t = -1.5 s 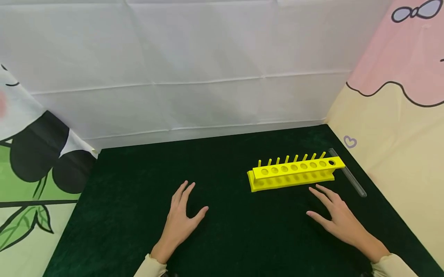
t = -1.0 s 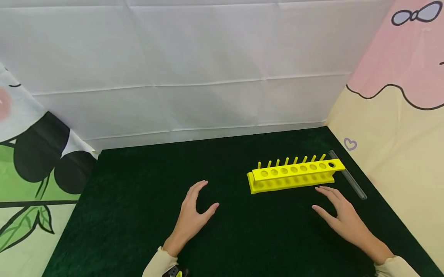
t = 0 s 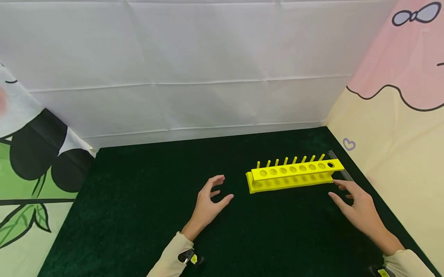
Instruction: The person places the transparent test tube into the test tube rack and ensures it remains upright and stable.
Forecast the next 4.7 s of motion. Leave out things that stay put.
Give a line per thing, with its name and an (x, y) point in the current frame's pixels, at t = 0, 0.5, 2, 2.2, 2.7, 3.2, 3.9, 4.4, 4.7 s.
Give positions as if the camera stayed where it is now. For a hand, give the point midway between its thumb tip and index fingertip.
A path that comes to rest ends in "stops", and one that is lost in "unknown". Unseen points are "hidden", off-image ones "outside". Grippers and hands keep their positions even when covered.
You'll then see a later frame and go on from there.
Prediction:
left hand: (222, 184) (231, 182) (249, 173) stops
right hand: (324, 188) (329, 183) (337, 176) (339, 175) (340, 172) (338, 170) (337, 172) stops

